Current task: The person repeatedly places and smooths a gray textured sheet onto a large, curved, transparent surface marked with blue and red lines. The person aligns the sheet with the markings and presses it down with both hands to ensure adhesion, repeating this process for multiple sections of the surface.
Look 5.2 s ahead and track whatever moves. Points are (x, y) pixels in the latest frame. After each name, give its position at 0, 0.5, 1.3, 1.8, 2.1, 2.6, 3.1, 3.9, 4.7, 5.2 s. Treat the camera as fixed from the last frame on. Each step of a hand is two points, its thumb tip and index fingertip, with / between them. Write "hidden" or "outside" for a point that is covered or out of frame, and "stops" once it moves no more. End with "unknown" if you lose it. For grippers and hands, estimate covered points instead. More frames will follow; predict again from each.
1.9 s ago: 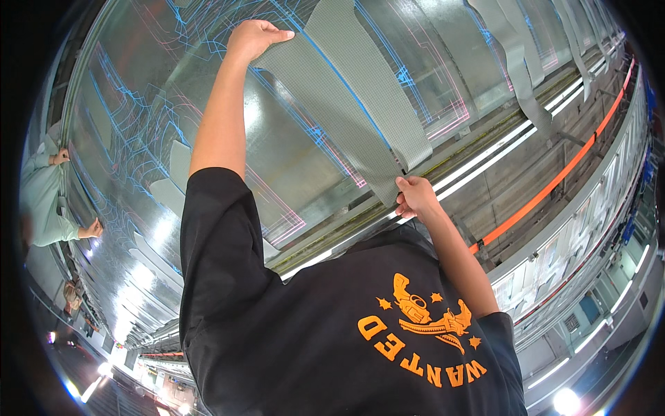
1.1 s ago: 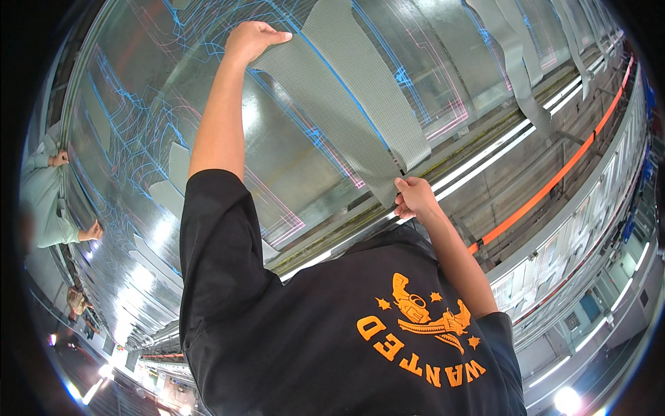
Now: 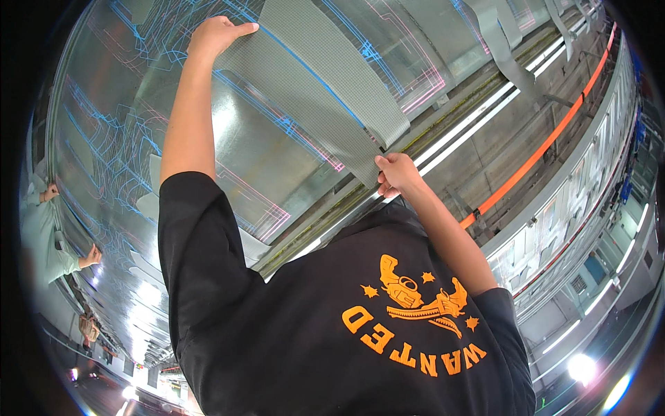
gray textured sheet: (301, 100) (305, 102) (298, 97) (300, 100) (291, 8) stops
gray textured sheet: (497, 44) (497, 44) (497, 44) (497, 44) (497, 44) (497, 44) (533, 40) (536, 34) outside (502, 13)
left hand: (257, 28)/(231, 33) (262, 36)/(238, 15) (356, 154)/(348, 120) (375, 182)/(352, 171) (393, 122)/(375, 90) (315, 40)/(274, 24) (372, 133)/(353, 96) outside outside outside
right hand: (379, 158)/(379, 170) (378, 157)/(378, 168) (377, 157)/(377, 169) (404, 171)/(403, 172) (439, 175)/(434, 177) (479, 177)/(473, 179) (520, 77)/(514, 89) (565, 82)/(557, 89) (550, 69)/(545, 73) (523, 74)/(527, 85)

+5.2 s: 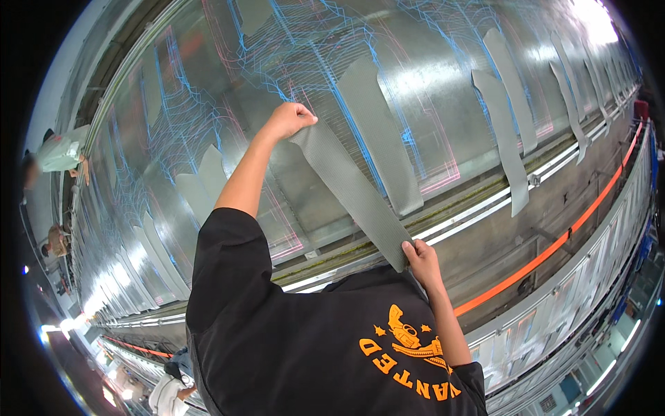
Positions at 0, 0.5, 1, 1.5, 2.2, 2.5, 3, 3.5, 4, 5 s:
gray textured sheet: (353, 192) (351, 169) (347, 166) (345, 164) (347, 163) (347, 163) (346, 164) (347, 161) (347, 160) (352, 167)
left hand: (312, 119)/(310, 118) (317, 91)/(312, 92) (319, 89)/(312, 88) (320, 90)/(312, 88) (324, 88)/(311, 88) (328, 90)/(308, 89) (328, 89)/(307, 90) (328, 91)/(309, 89) (326, 90)/(309, 88) (354, 133)/(344, 103)
right hand: (403, 244)/(408, 254) (395, 232)/(392, 238) (388, 225)/(385, 235) (386, 226)/(383, 237) (389, 223)/(384, 235) (387, 225)/(385, 237) (387, 226)/(384, 238) (389, 224)/(388, 238) stops

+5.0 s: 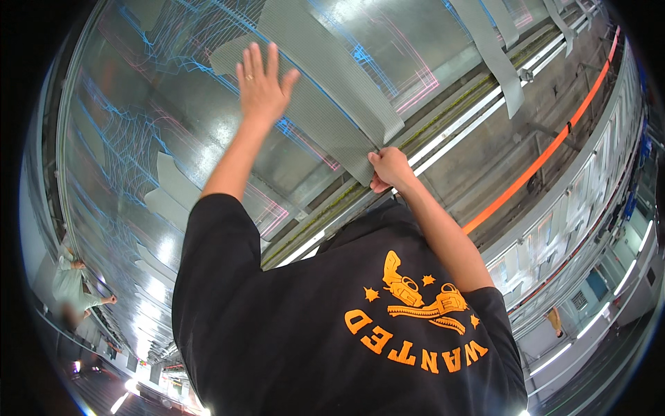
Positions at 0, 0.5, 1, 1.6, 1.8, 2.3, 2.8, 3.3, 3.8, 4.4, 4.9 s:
gray textured sheet: (306, 109) (293, 105) (308, 108) outside stops
gray textured sheet: (492, 50) (492, 50) (492, 50) (492, 50) (492, 50) (492, 50) (492, 50) (501, 45) (515, 50) outside outside
left hand: (296, 72)/(273, 44) (354, 141)/(350, 110) (330, 100)/(326, 69) (304, 75)/(282, 48) (270, 42)/(239, 33) (359, 149)/(327, 113) (312, 155)/(290, 134) (393, 103)/(381, 115) outside outside outside
right hand: (370, 153)/(374, 169) (369, 153)/(372, 167) (369, 156)/(374, 170) (413, 166)/(410, 171) (439, 174)/(435, 178) (478, 161)/(470, 163) (506, 106)/(502, 102) (513, 96)/(507, 102) (569, 101)/(562, 105) (518, 55)/(517, 62) (509, 59)/(514, 68)

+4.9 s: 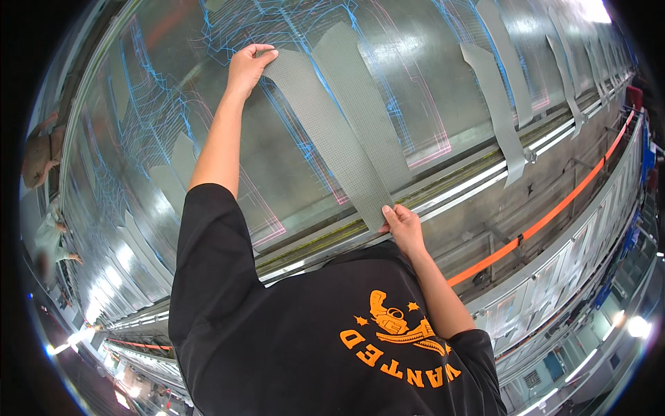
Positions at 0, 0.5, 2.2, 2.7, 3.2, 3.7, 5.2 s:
left hand: (276, 54)/(271, 49) (293, 63)/(283, 62) (292, 58)/(282, 55) (293, 59)/(283, 55) (299, 59)/(283, 56) (301, 58)/(282, 54) (301, 55)/(277, 31)
right hand: (383, 208)/(385, 219) (383, 209)/(379, 216) (375, 203)/(376, 218) (375, 203)/(378, 218) (374, 203)/(376, 218) (376, 202)/(376, 217) (375, 197)/(373, 207)

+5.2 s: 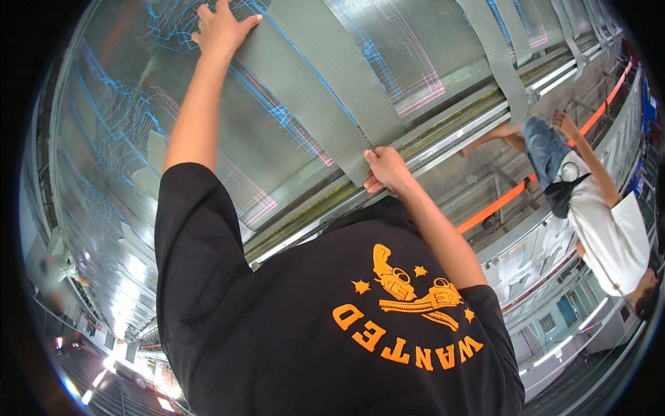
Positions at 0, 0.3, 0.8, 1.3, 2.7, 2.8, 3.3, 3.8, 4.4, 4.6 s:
gray textured sheet: (303, 99) (302, 98) (294, 94) (285, 84) stops
gray textured sheet: (499, 54) (499, 54) (499, 54) (499, 54) (498, 50) (505, 59) (519, 58) (506, 33) (490, 25) (496, 27)
left hand: (258, 18)/(228, 0) (328, 92)/(306, 56) (357, 155)/(345, 120) (382, 147)/(368, 111) (353, 146)/(327, 116) (350, 143)/(318, 118) (483, 17)/(492, 31) outside outside outside
right hand: (367, 152)/(366, 163) (366, 151)/(367, 165) (366, 158)/(373, 155) (423, 176)/(424, 175) (512, 100)/(508, 96) (511, 100)/(500, 98) (562, 107)/(554, 109) (549, 98)/(543, 101) (533, 82)/(525, 82) (532, 82)/(525, 84)

